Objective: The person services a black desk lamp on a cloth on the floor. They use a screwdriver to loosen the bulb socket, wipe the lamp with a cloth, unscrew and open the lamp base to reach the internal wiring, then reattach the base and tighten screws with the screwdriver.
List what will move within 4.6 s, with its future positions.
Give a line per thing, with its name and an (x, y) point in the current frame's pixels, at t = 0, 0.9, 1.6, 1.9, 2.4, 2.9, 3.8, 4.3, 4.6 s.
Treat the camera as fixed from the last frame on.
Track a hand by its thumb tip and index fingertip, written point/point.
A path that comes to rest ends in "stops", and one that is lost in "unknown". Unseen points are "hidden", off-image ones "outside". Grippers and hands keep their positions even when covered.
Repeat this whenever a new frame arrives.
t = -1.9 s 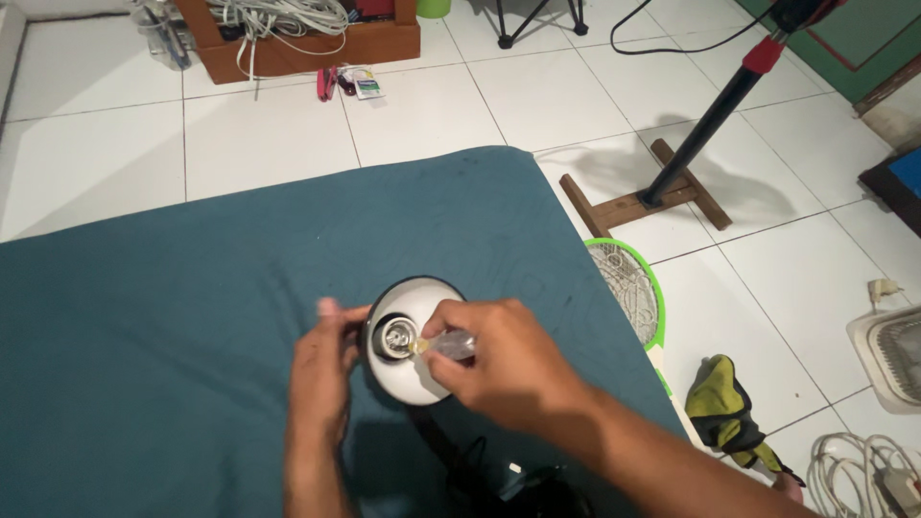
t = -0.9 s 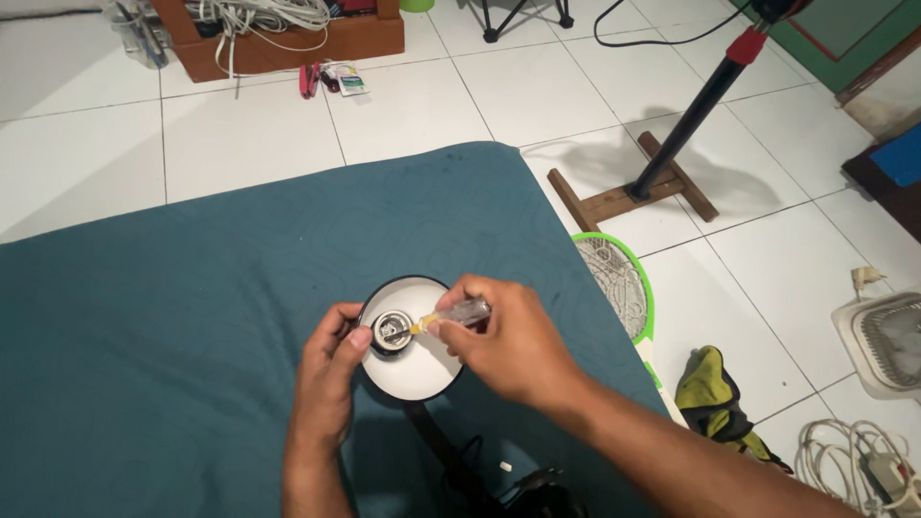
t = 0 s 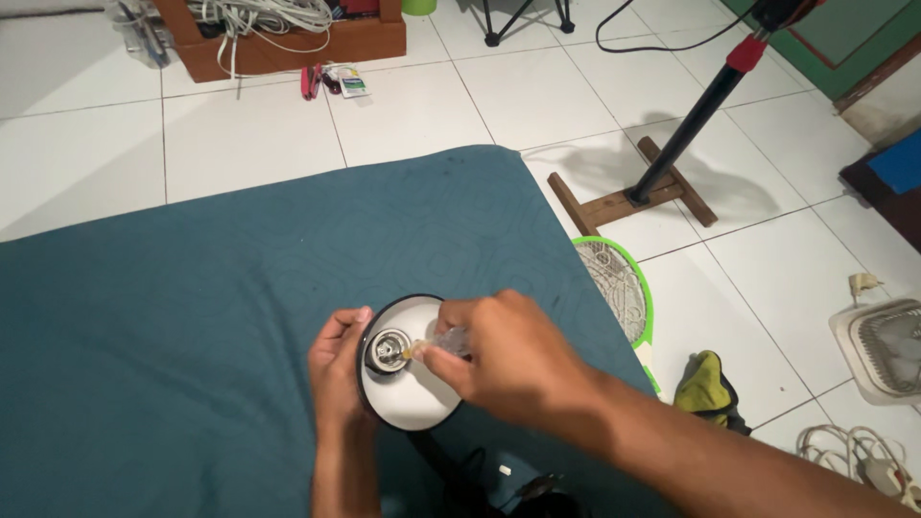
black desk lamp: (412, 366) (384, 408) (374, 429) (377, 412) (382, 390) (402, 383) (391, 390) (398, 388) (394, 395)
clear and yellow screwdriver: (429, 348) (411, 376) (409, 395) (409, 367) (393, 380) (407, 366) (410, 372) (401, 370) (408, 377)
left hand: (361, 315)/(370, 319) (317, 340)/(331, 348) (320, 347)/(331, 362) (318, 340)/(330, 350) (322, 329)/(334, 344) stops
right hand: (424, 354)/(435, 335) (428, 380)/(467, 361) (425, 430)/(421, 373) (423, 385)/(478, 375) (404, 423)/(403, 373) (420, 357)/(462, 332) (408, 386)/(427, 320) (407, 374)/(455, 338) (405, 392)/(429, 347)

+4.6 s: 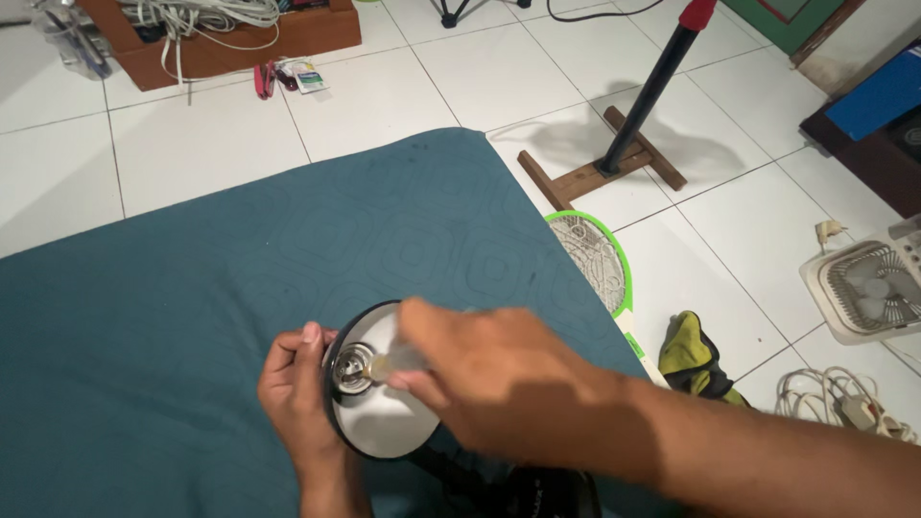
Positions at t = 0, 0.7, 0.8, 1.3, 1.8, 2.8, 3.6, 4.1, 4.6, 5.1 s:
black desk lamp: (381, 387) (377, 415) (375, 415) (381, 410) (385, 390) (379, 405) (387, 397) (371, 364) (372, 384) (401, 374)
clear and yellow screwdriver: (386, 367) (400, 387) (400, 399) (400, 397) (447, 383) (414, 378) (471, 340) (504, 308) (533, 286) (431, 275)
left hand: (306, 330)/(320, 343) (296, 350)/(310, 367) (290, 349)/(307, 364) (294, 341)/(313, 358) (289, 333)/(312, 346) (289, 341)/(313, 354) (297, 335)/(315, 348) (304, 320)/(330, 324) (333, 327)/(343, 332) (355, 308)/(364, 278)
right hand: (383, 382)/(405, 335) (432, 417)/(433, 367) (421, 437)/(441, 408) (427, 431)/(432, 409) (473, 390)/(473, 379) (424, 396)/(432, 373) (503, 305)/(509, 319) (543, 273)/(544, 286) (569, 262)/(566, 278) (463, 248)/(461, 261)

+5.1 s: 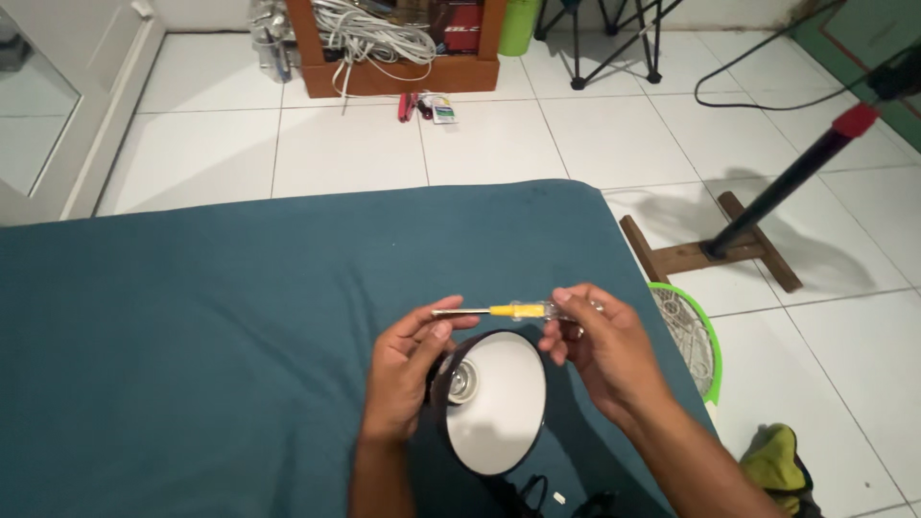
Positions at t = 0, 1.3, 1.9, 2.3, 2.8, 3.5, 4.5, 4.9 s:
black desk lamp: (491, 403) (491, 403) (491, 403) (491, 403) (491, 403) (459, 363) (480, 366) (466, 368)
clear and yellow screwdriver: (524, 311) (553, 290) (552, 287) (553, 283) (560, 297) (592, 371) (566, 354) (571, 339)
left hand: (447, 322)/(458, 297) (460, 318)/(472, 312) (458, 320)/(473, 312) (466, 324)/(477, 316) (463, 323)/(466, 292) (423, 337)/(428, 334) (438, 366)/(447, 362) (426, 364)/(429, 367)
right hand: (562, 293)/(556, 306) (582, 261)/(588, 277) (584, 260)/(587, 275) (577, 262)/(582, 274) (601, 278)/(591, 292) (633, 355)/(615, 364) (605, 339)/(597, 350) (611, 322)/(607, 327)

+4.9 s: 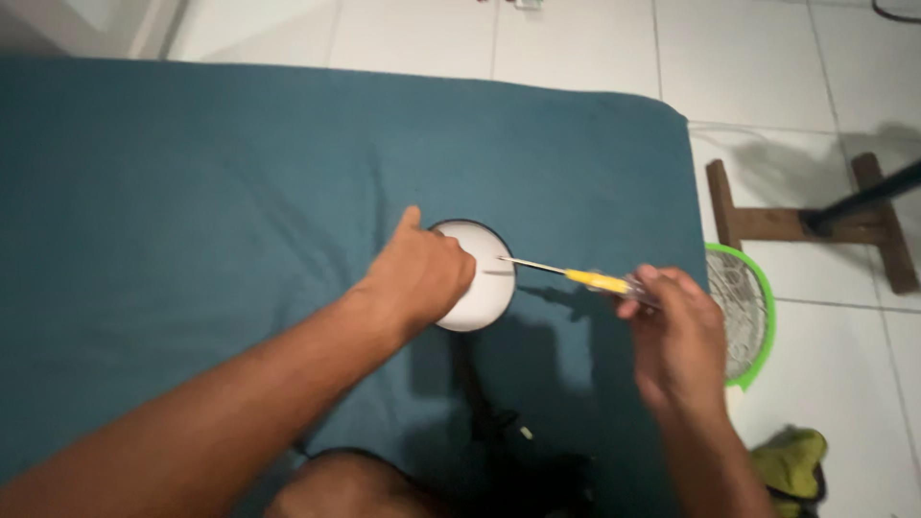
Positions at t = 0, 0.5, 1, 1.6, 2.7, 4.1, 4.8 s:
black desk lamp: (469, 285) (466, 289) (474, 288) (480, 286) (473, 287) (509, 274) (513, 288)
clear and yellow screwdriver: (599, 282) (612, 305) (594, 303) (565, 300) (487, 282) (522, 296) (533, 312)
left hand: (441, 273)/(443, 277) (452, 296)/(449, 293) (447, 304)/(472, 286) (457, 285)/(467, 274) (455, 296)/(471, 275) (444, 232)/(468, 246) (460, 255)/(474, 258)
right hand: (650, 274)/(644, 279) (666, 291)/(656, 301) (636, 289)/(630, 295) (592, 290)/(598, 294) (496, 294)/(497, 277) (534, 304)/(543, 294) (545, 329)/(553, 313)

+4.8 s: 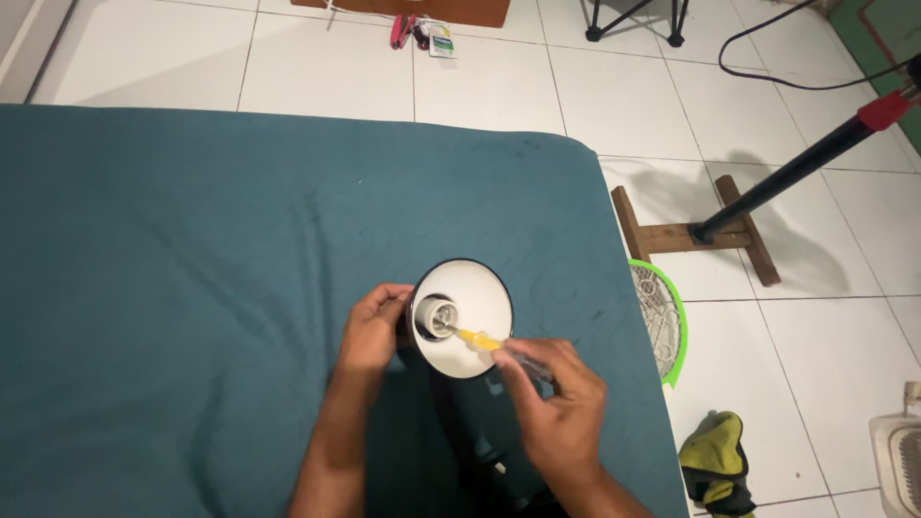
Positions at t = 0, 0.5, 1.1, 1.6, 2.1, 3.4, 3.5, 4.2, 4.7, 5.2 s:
black desk lamp: (459, 321) (443, 334) (451, 335) (451, 336) (466, 338) (453, 327) (455, 329) (462, 337) (471, 335) (487, 338)
clear and yellow screwdriver: (488, 344) (459, 348) (476, 335) (463, 329) (484, 325) (466, 350) (472, 350) (517, 343) (482, 339) (497, 322)
left hand: (402, 294)/(417, 295) (389, 300)/(406, 292) (395, 299)/(416, 296) (406, 298)/(427, 295) (413, 299)/(435, 297) (410, 301)/(423, 301) (419, 306)/(423, 301) (420, 315)/(436, 311) (442, 311)/(449, 308) (466, 315)/(469, 307)
right hand: (501, 360)/(507, 343) (465, 371)/(467, 361) (477, 335)/(488, 330) (472, 338)/(470, 325) (494, 326)/(499, 322) (465, 367)/(470, 340) (465, 365)/(474, 338) (527, 340)/(529, 336) (475, 338)/(466, 323) (510, 327)/(502, 310)

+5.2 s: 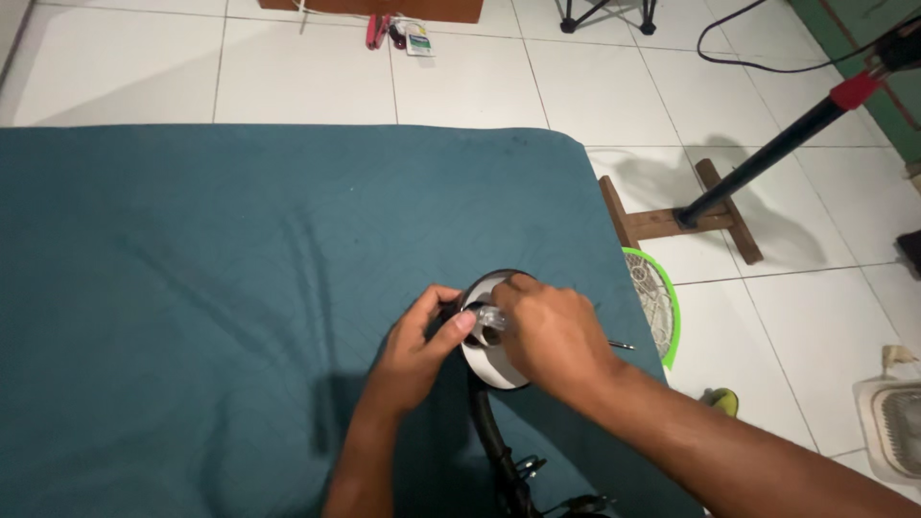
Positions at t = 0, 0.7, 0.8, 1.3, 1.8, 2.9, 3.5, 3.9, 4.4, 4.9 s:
black desk lamp: (489, 337) (500, 333) (498, 333) (475, 339) (477, 337) (469, 338) (486, 345) (488, 351) (488, 352) (474, 350)
clear and yellow screwdriver: (498, 319) (512, 313) (500, 316) (475, 325) (477, 343) (473, 342) (572, 300) (523, 335) (520, 335) (504, 328)
left hand: (467, 315)/(468, 306) (449, 296)/(471, 304) (445, 299)/(469, 305) (432, 308)/(454, 312) (437, 312)/(455, 312) (436, 330)/(442, 308) (448, 342)/(456, 308) (450, 353)/(457, 310) stops
right hand: (511, 324)/(501, 308) (513, 326)/(514, 315) (506, 320)/(496, 308) (481, 328)/(466, 319) (483, 353)/(458, 320) (475, 348)/(461, 332) (594, 299)/(589, 289) (524, 346)/(535, 331) (520, 349)/(529, 334) (510, 348)/(521, 317)

